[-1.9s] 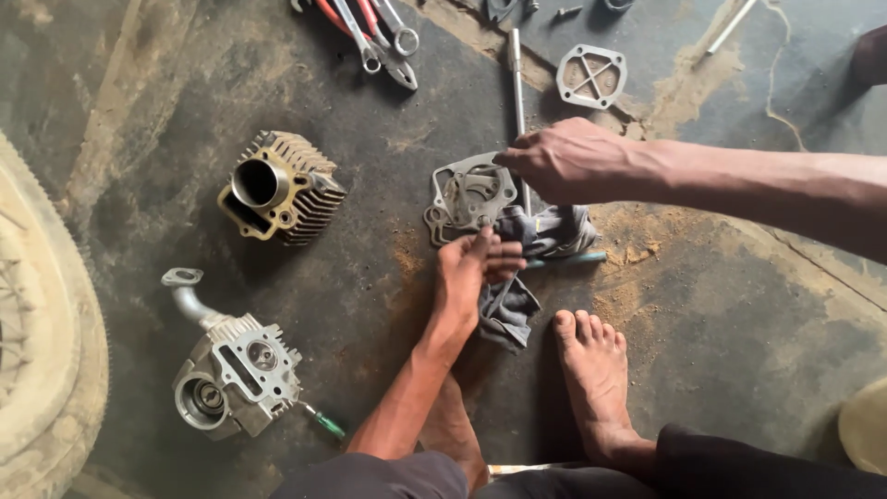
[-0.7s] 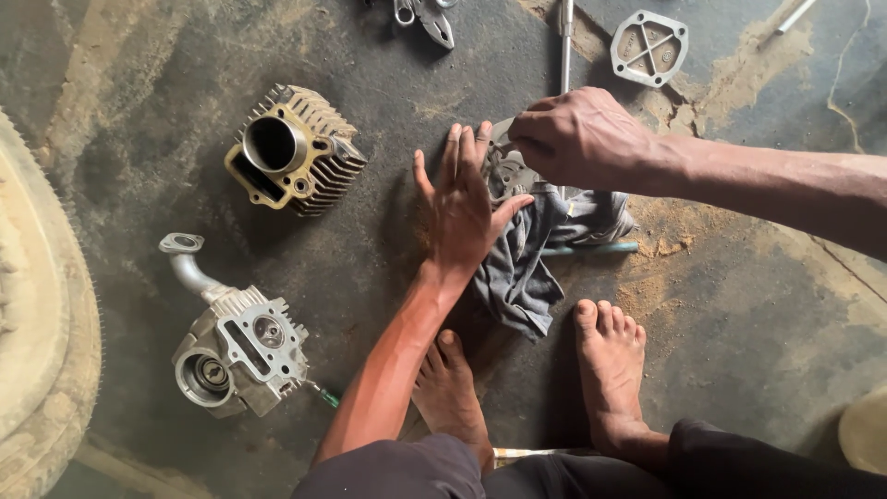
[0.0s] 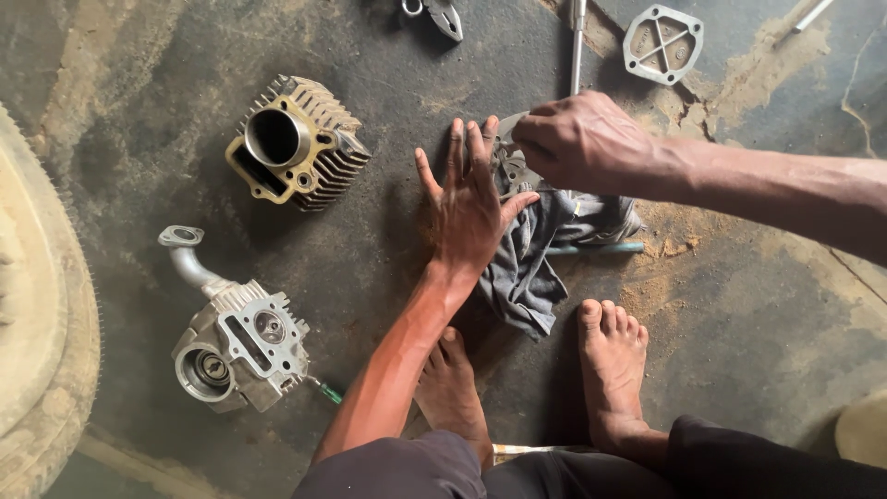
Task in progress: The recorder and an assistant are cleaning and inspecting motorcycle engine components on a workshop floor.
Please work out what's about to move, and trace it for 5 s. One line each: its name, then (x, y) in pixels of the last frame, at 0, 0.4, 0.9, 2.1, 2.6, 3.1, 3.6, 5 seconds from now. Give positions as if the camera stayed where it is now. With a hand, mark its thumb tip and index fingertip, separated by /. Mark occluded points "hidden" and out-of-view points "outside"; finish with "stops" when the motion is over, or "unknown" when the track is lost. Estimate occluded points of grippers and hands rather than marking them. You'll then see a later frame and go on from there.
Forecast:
small silver open-end spanner: (510, 147) (513, 155) (516, 165) (500, 168) (503, 166) (503, 162) (501, 163) (505, 155)
left hand: (539, 200)/(477, 126) (537, 201)/(472, 131) (533, 200)/(472, 127) (528, 202)/(474, 127) (531, 199)/(468, 127) (525, 195)/(469, 127) (519, 189)/(469, 128) (489, 177)/(465, 124)
right hand: (522, 141)/(544, 148) (518, 149)/(534, 155) (528, 188)/(517, 166) (513, 183)/(505, 165) (518, 181)/(510, 165) (521, 184)/(511, 165) (522, 184)/(509, 167) (523, 180)/(510, 158)

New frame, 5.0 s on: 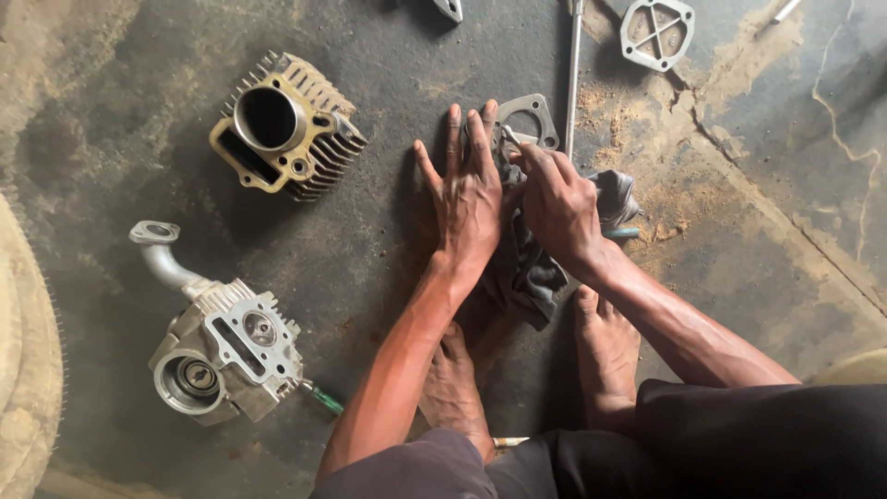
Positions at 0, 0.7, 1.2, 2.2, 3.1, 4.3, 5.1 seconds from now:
small silver open-end spanner: (517, 141) (515, 138) (518, 130) (519, 133) (522, 140) (531, 120) (535, 127)
left hand: (494, 165)/(475, 108) (490, 165)/(474, 107) (530, 179)/(478, 108) (490, 166)/(475, 108) (532, 171)/(479, 104) (535, 173)/(481, 105) (533, 179)/(483, 104)
right hand: (534, 167)/(524, 145) (537, 165)/(524, 144) (539, 153)/(527, 130) (538, 152)/(529, 133) (546, 155)/(533, 140) (553, 132)/(540, 121) (559, 134)/(545, 123)

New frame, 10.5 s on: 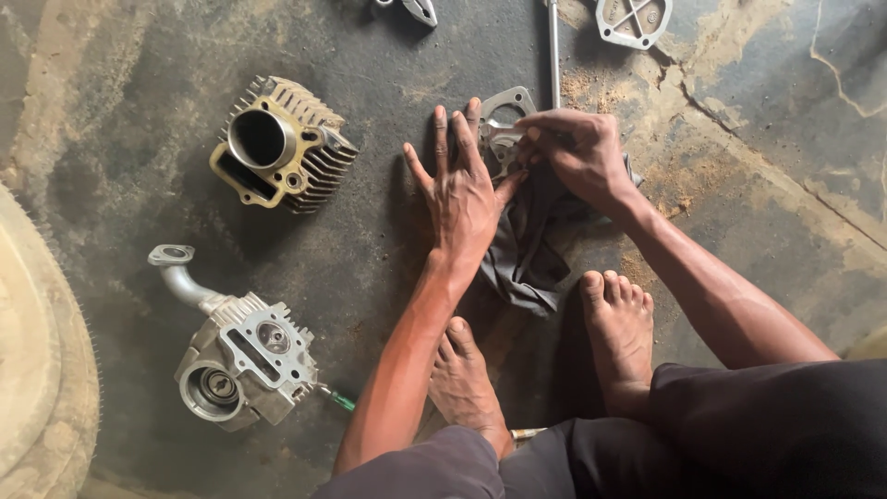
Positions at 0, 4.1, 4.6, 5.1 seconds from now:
small silver open-end spanner: (510, 128) (522, 88) (540, 73) (561, 55)
flat grey engine gasket: (503, 128) (492, 97) (545, 93) (540, 79)
left hand: (526, 172)/(459, 106) (481, 100)/(465, 73) (546, 136)/(510, 62) (545, 126)/(498, 44)
right hand: (533, 129)/(519, 122) (538, 99)/(532, 95) (575, 90)/(562, 70) (577, 65)/(564, 53)

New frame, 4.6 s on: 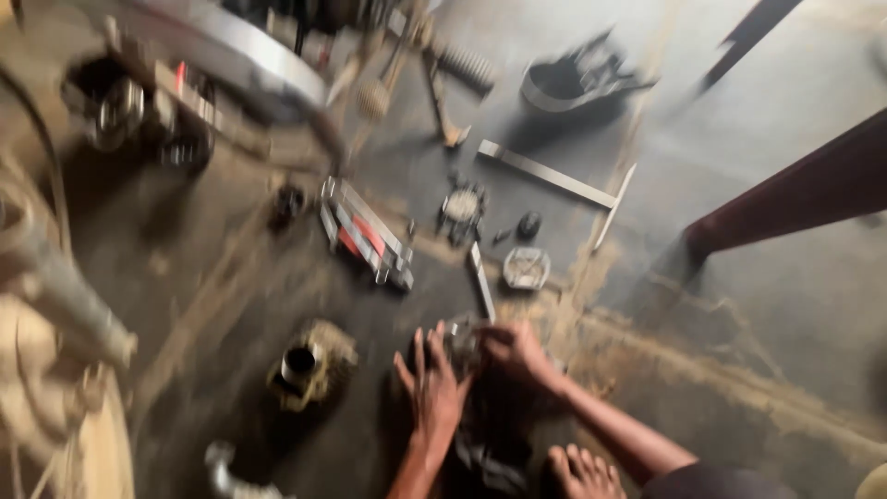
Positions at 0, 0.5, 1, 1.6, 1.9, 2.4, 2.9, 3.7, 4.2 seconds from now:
right hand: (488, 340)/(478, 331) (475, 326)/(469, 321) (472, 328)/(465, 323) (476, 331)/(469, 327) (473, 328)/(468, 325) (473, 333)/(468, 329) stops

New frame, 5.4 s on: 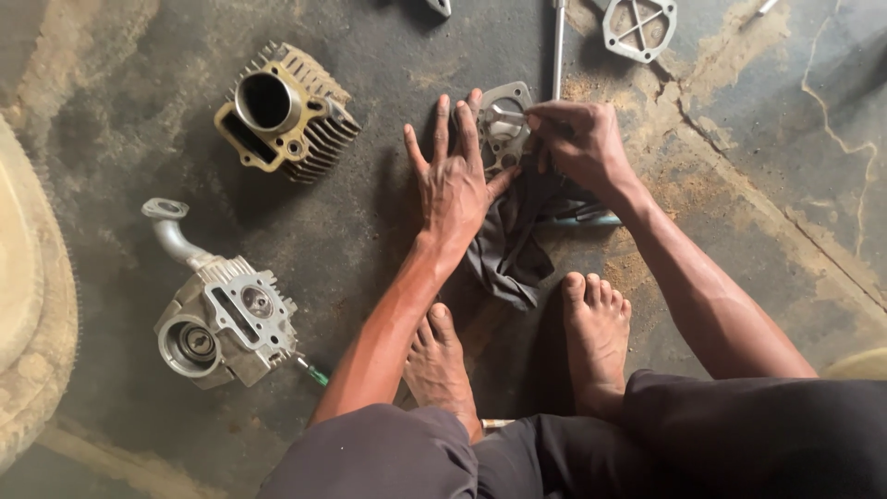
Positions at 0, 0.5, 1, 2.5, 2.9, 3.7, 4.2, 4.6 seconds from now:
small silver open-end spanner: (517, 116) (517, 124) (517, 121) (526, 105) (521, 110) (611, 149) (570, 173) (534, 152)
flat grey engine gasket: (503, 123) (503, 123) (503, 123) (505, 123) (505, 124) (509, 128) (501, 151) (496, 147)
left hand: (517, 166)/(462, 99) (516, 170)/(461, 98) (516, 168)/(460, 100) (516, 168)/(459, 100) (515, 170)/(459, 100) (529, 178)/(475, 95) (516, 199)/(477, 133) (511, 193)/(491, 141)
right hand: (535, 121)/(525, 114) (536, 127)/(526, 119) (533, 125)/(525, 117) (540, 112)/(531, 107) (538, 119)/(530, 109) (623, 161)/(617, 151) (578, 184)/(575, 166) (549, 165)/(543, 144)

